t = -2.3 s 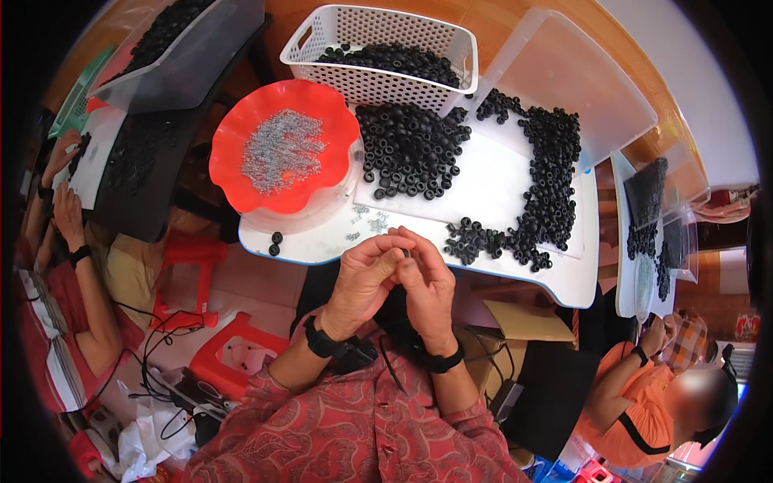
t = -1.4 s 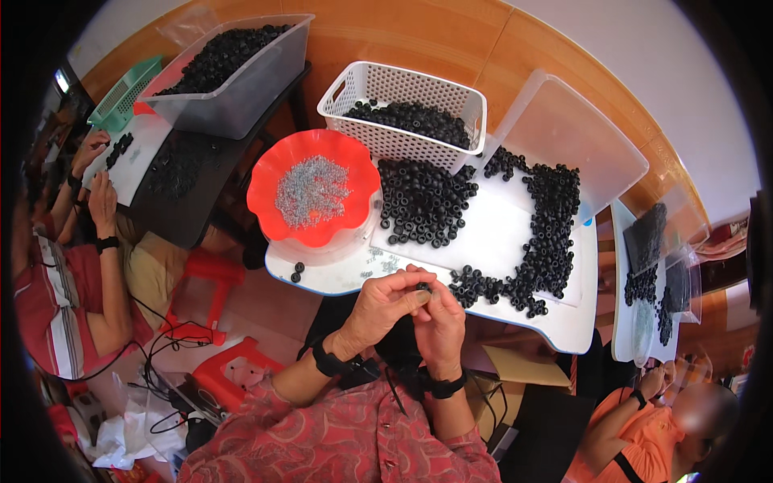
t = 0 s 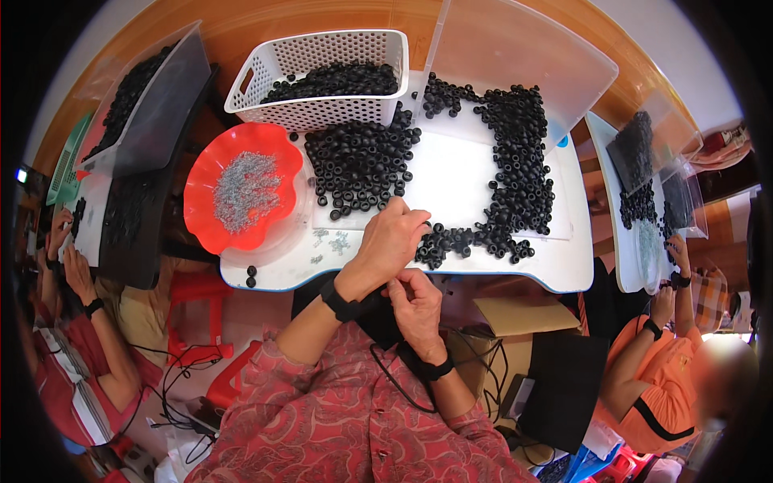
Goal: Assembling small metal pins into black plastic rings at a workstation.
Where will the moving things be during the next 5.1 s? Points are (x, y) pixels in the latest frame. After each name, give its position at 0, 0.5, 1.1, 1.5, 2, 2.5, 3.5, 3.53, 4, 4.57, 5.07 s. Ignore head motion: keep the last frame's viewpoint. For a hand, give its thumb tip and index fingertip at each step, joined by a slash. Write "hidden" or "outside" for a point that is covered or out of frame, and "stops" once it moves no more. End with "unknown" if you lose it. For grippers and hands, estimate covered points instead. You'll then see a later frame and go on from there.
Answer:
black plastic ring: hidden (405, 216) (372, 279) (372, 275) (344, 272) (340, 264) (351, 271) (352, 272) (363, 270) stops
left hand: (424, 229)/(425, 218) (408, 221)/(407, 214) (370, 283)/(378, 275) (365, 277)/(375, 268) (335, 271)/(345, 262) (328, 263)/(340, 253) (342, 269)/(355, 261) (341, 269)/(355, 262) (351, 264)/(366, 259) (354, 266)/(370, 260) unknown
right hand: (392, 279)/(392, 276) (400, 273)/(401, 268) (415, 251)/(415, 243) (415, 237)/(420, 228) (358, 249)/(360, 244) (372, 247)/(371, 242) (359, 273)/(363, 269) (360, 274)/(364, 270) (417, 239)/(421, 237) (418, 231)/(424, 233) (418, 232)/(420, 229)

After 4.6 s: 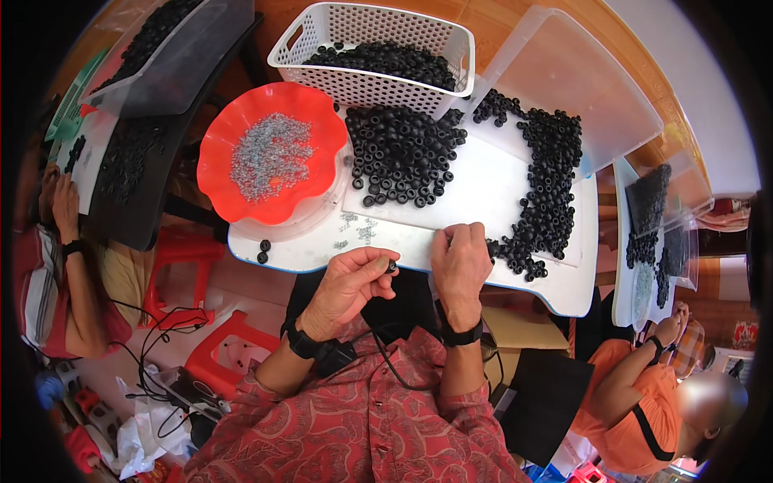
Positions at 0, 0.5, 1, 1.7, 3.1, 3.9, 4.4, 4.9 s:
black plastic ring: (391, 266) (392, 265) (393, 265) (391, 265) (411, 257) stops
right hand: (445, 233)/(451, 236) (445, 234)/(448, 232) (462, 228)/(465, 224) (433, 247)/(436, 241) (424, 262)/(423, 243) (422, 263)/(423, 252) stops

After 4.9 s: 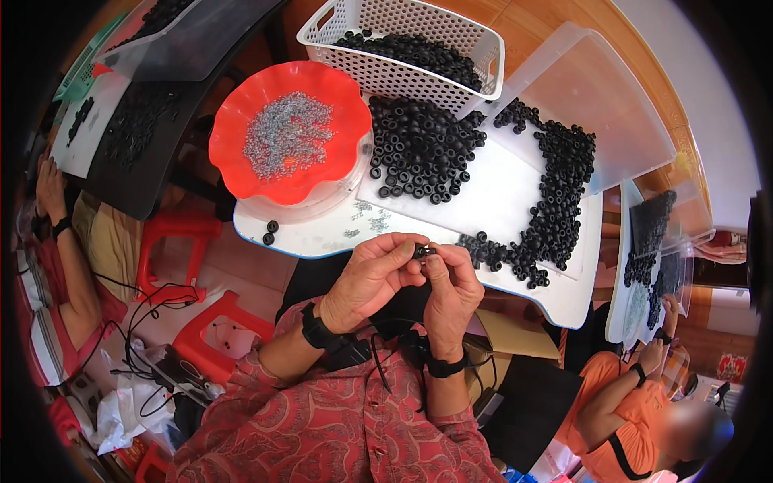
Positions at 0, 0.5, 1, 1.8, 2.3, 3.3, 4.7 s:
black plastic ring: (419, 251) (419, 252) (417, 253) (413, 263) (408, 265) (409, 264) hidden
small black plastic ring: (431, 251) (430, 253) (427, 255) (423, 267) (416, 269) (416, 269) hidden
left hand: (406, 242)/(425, 239) (403, 244)/(421, 238) (402, 247)/(416, 241) (402, 261)/(414, 251) (398, 264)/(411, 256) (398, 260)/(413, 253) (394, 264)/(402, 257)
right hand: (429, 257)/(431, 248) (428, 259)/(432, 251) (422, 261)/(431, 252) (418, 270)/(428, 264) (414, 272)/(423, 267) (418, 274)/(423, 269) (404, 273)/(405, 265)

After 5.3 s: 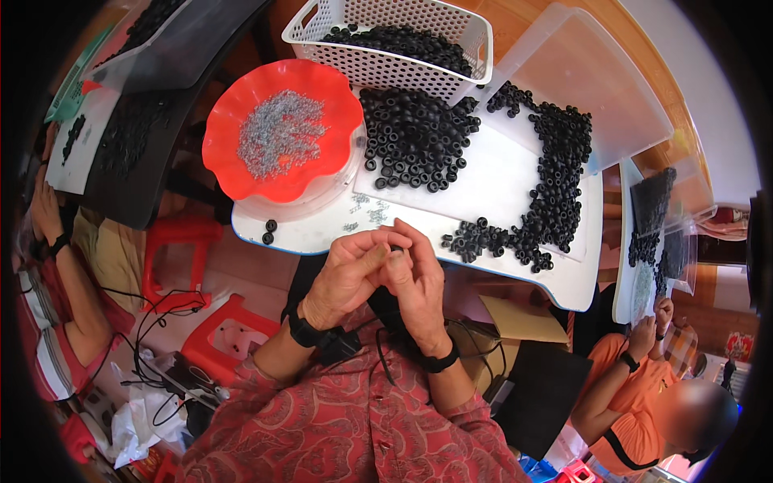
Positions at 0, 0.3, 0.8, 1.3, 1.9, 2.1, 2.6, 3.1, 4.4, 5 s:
black plastic ring: (395, 250) (397, 257) (403, 244) (419, 207) hidden hidden hidden hidden hidden hidden
left hand: (386, 241)/(406, 238) (389, 257)/(406, 247) (389, 233)/(413, 233) (426, 223)/(432, 189) (465, 52)/(454, 60) (462, 110)/(454, 105) (469, 224)/(472, 217) (474, 227)/(476, 217) (354, 249)/(369, 239) (357, 240)/(371, 232)
right hand: (386, 255)/(398, 225) (365, 265)/(383, 229) (397, 256)/(408, 223) (432, 248)/(430, 231) (441, 263)/(441, 252) (459, 266)/(459, 257) (453, 264)/(454, 258) (451, 267)/(448, 257) (383, 234)/(390, 227) (401, 229)/(405, 225)

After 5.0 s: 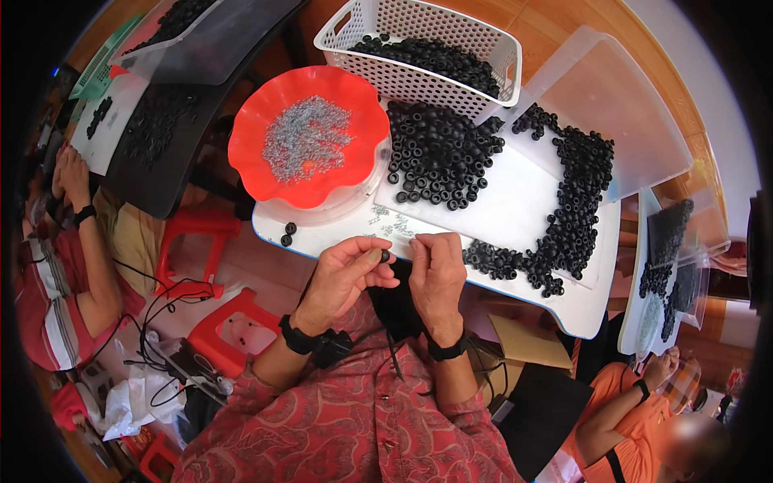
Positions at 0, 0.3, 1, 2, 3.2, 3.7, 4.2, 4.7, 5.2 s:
black plastic ring: (384, 256) (388, 256) (399, 251) (401, 251) (408, 263) (407, 266) (416, 270) (425, 272) (431, 274)
small metal pin: hidden hidden hidden (410, 262) (409, 264) (408, 266) (418, 271) (427, 272) (432, 274)
left hand: (374, 251)/(388, 244) (377, 251)/(392, 244) (391, 245)/(405, 236) (390, 244)/(406, 240) (398, 253)/(417, 252) (397, 253)/(415, 258) (406, 258)/(424, 261) (416, 261)/(435, 260) (422, 266)/(441, 262)
right hand: (417, 243)/(422, 240) (419, 247)/(424, 246) (425, 248)/(424, 257) (423, 262)/(423, 266) (428, 266)/(429, 269) (466, 278)/(469, 280) (461, 269)/(466, 260) (458, 276)/(459, 263) (447, 277)/(455, 263)

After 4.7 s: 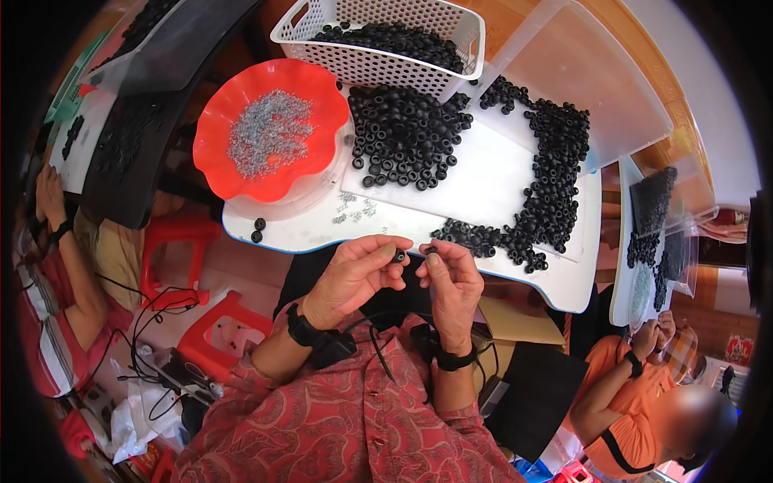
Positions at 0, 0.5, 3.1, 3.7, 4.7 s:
small black plastic ring: (429, 251) (420, 250) hidden (414, 255) (410, 263)

